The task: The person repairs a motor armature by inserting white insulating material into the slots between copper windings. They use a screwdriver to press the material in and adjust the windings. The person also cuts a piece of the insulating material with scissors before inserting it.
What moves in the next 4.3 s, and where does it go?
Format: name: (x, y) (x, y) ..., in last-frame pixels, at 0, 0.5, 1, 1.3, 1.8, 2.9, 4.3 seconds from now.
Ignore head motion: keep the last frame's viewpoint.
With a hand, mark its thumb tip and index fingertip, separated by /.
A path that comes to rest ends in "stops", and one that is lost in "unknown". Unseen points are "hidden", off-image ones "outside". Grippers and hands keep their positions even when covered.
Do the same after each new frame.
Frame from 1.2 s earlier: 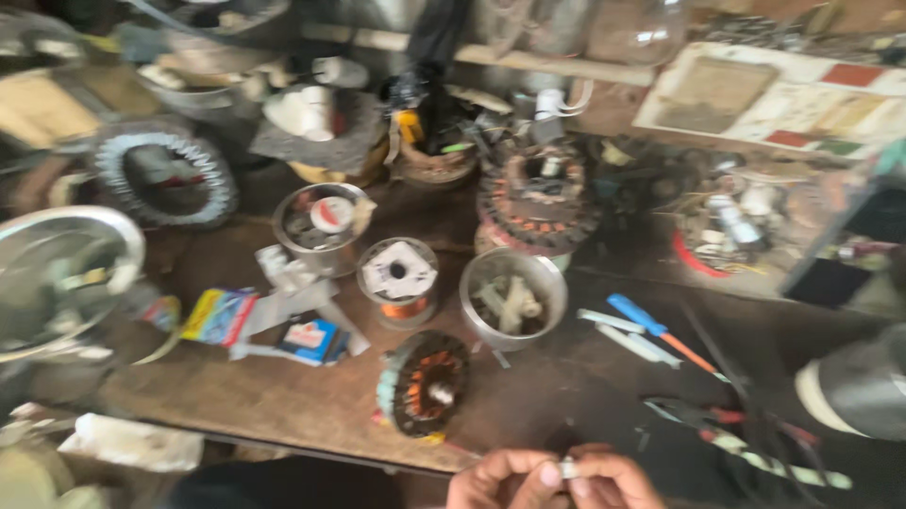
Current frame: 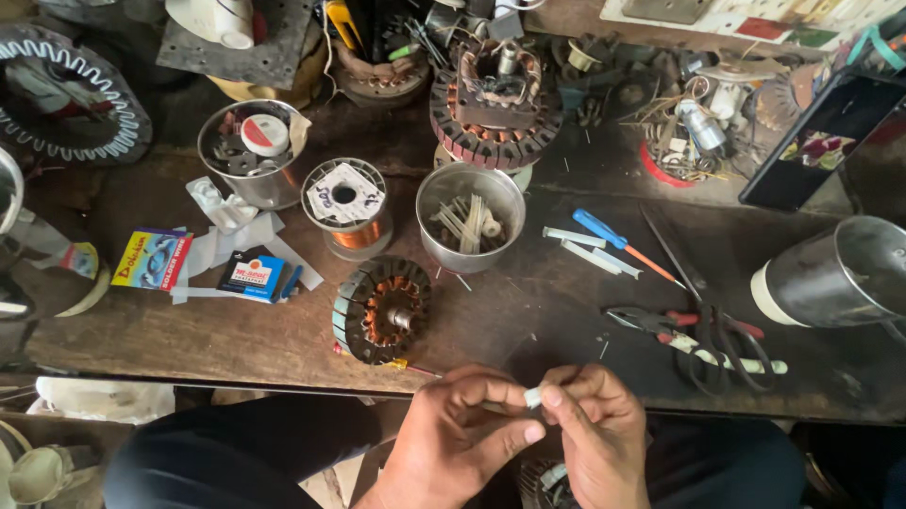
small white insulating strip: (534, 397) (524, 389) (523, 394) (509, 401) (517, 415) (515, 413) (540, 416)
left hand: (531, 425)/(532, 406) (526, 408)/(524, 398) (514, 417)/(510, 402) (503, 420)/(494, 414) (505, 436)/(500, 427) (511, 431)/(512, 424) (537, 438)/(535, 427)
right hand: (551, 396)/(562, 406) (543, 393)/(547, 402) (534, 401)/(544, 404) (530, 428)/(562, 380) (531, 432)/(562, 382) (537, 435)/(562, 390) (560, 424)/(588, 386)

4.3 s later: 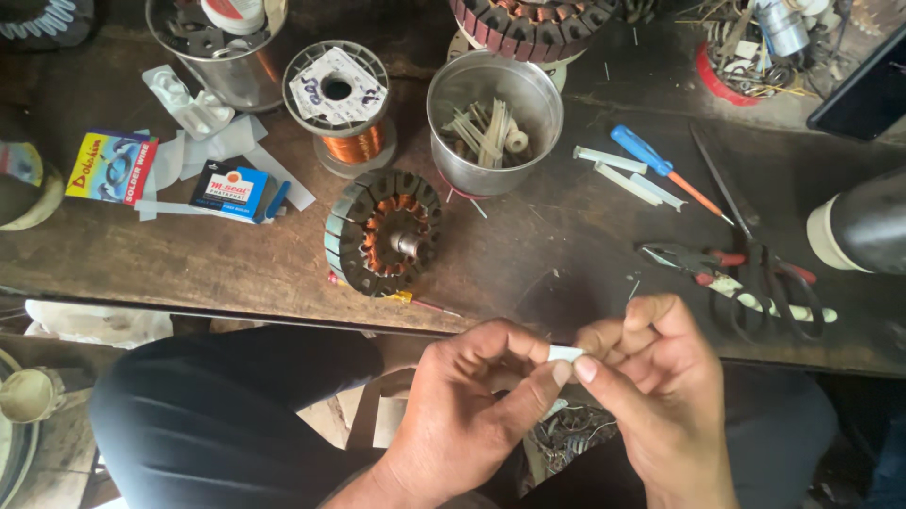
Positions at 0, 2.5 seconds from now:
small white insulating strip: (565, 353) (175, 433)
left hand: (562, 379)/(560, 366) (161, 446)/(181, 435)

